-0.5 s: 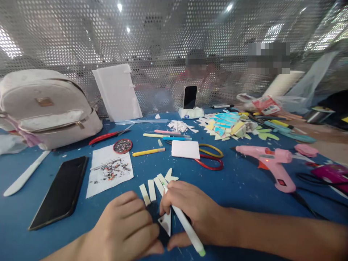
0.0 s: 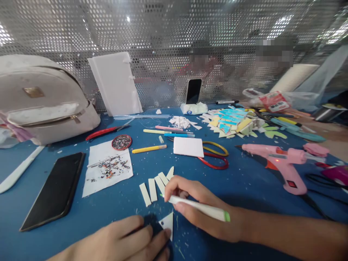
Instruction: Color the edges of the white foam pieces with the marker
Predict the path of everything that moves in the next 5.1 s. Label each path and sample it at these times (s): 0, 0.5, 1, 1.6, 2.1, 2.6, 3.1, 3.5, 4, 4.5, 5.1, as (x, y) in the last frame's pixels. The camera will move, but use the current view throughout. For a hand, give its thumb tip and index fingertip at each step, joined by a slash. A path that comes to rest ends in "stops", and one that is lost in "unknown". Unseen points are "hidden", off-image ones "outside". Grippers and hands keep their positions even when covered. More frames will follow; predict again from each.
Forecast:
white marker with green end: (199, 208) (190, 210) (197, 211) (194, 210) (197, 212) (194, 208) (196, 207) (196, 206) (193, 203) (196, 207) (196, 206)
right hand: (179, 202)/(170, 202) (173, 204)/(186, 216) (174, 204)/(190, 219) (172, 203)/(189, 221) (171, 204)/(187, 222) (172, 199)/(185, 220) (172, 197)/(187, 221) (173, 196)/(185, 218) (173, 194)/(185, 216) (173, 193)/(189, 217) (173, 192)/(189, 216)

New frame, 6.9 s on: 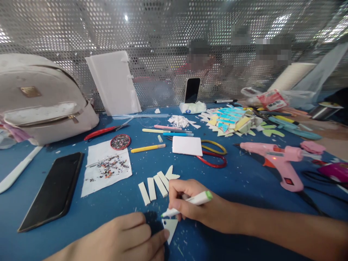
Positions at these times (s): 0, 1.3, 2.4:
right hand: (169, 203)/(179, 211) (167, 212)/(179, 214) (169, 209)/(178, 214)

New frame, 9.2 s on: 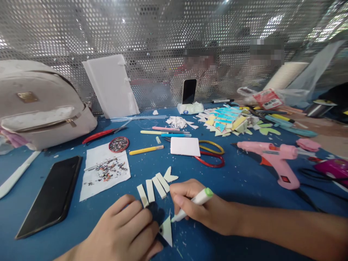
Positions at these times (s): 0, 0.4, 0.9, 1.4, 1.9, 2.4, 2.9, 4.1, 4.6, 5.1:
white marker with green end: (192, 205) (190, 209) (193, 213) (192, 215) (192, 215) (190, 214) (189, 216) (191, 209) (189, 207) (192, 211)
left hand: (165, 250)/(161, 232) (164, 244)/(158, 225) (174, 246)/(162, 218) (172, 250)/(162, 219) (173, 248)/(163, 219) (173, 248)/(162, 219) (173, 247)/(162, 219) (173, 251)/(163, 220) stops
right hand: (172, 198)/(188, 214) (172, 208)/(183, 214) (172, 212)/(182, 222) (169, 211)/(187, 226) (168, 211)/(185, 226) (168, 216)/(183, 224) (168, 221)/(182, 227) (168, 204)/(183, 222) stops

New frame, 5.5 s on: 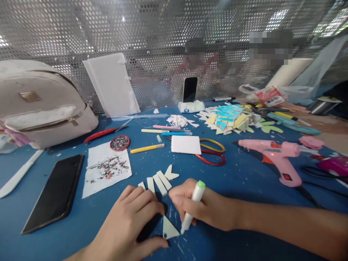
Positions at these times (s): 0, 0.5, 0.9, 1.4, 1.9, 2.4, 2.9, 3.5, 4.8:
white foam triangle with dot: (169, 229) (169, 229) (168, 229) (168, 229) (169, 229) (169, 229) (144, 189) (139, 195) (136, 198)
white foam strip: (141, 185) (141, 185) (141, 185) (141, 185) (141, 185) (141, 185) (141, 185) (141, 185) (146, 195)
left hand: (174, 246)/(164, 216) (174, 246)/(164, 217) (173, 246)/(164, 215) (174, 246)/(164, 216) (174, 246)/(164, 216) (175, 245)/(164, 217) (139, 187)/(142, 179) (132, 194)/(137, 186) (151, 203)/(143, 183)
right hand: (170, 197)/(187, 219) (168, 203)/(183, 216) (167, 213)/(181, 219) (168, 217)/(181, 221) (168, 205)/(184, 217) (171, 201)/(187, 219) (174, 200)/(189, 222) (175, 205)/(193, 225) (174, 206)/(191, 224)

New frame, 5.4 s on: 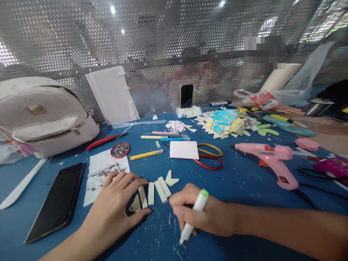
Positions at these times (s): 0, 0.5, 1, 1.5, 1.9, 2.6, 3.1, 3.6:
left hand: (146, 202)/(148, 184) (148, 199)/(149, 187) (144, 211)/(136, 190) (137, 203)/(132, 193) (145, 206)/(138, 183) (149, 200)/(149, 189) (155, 199)/(156, 187) (155, 197)/(155, 186)

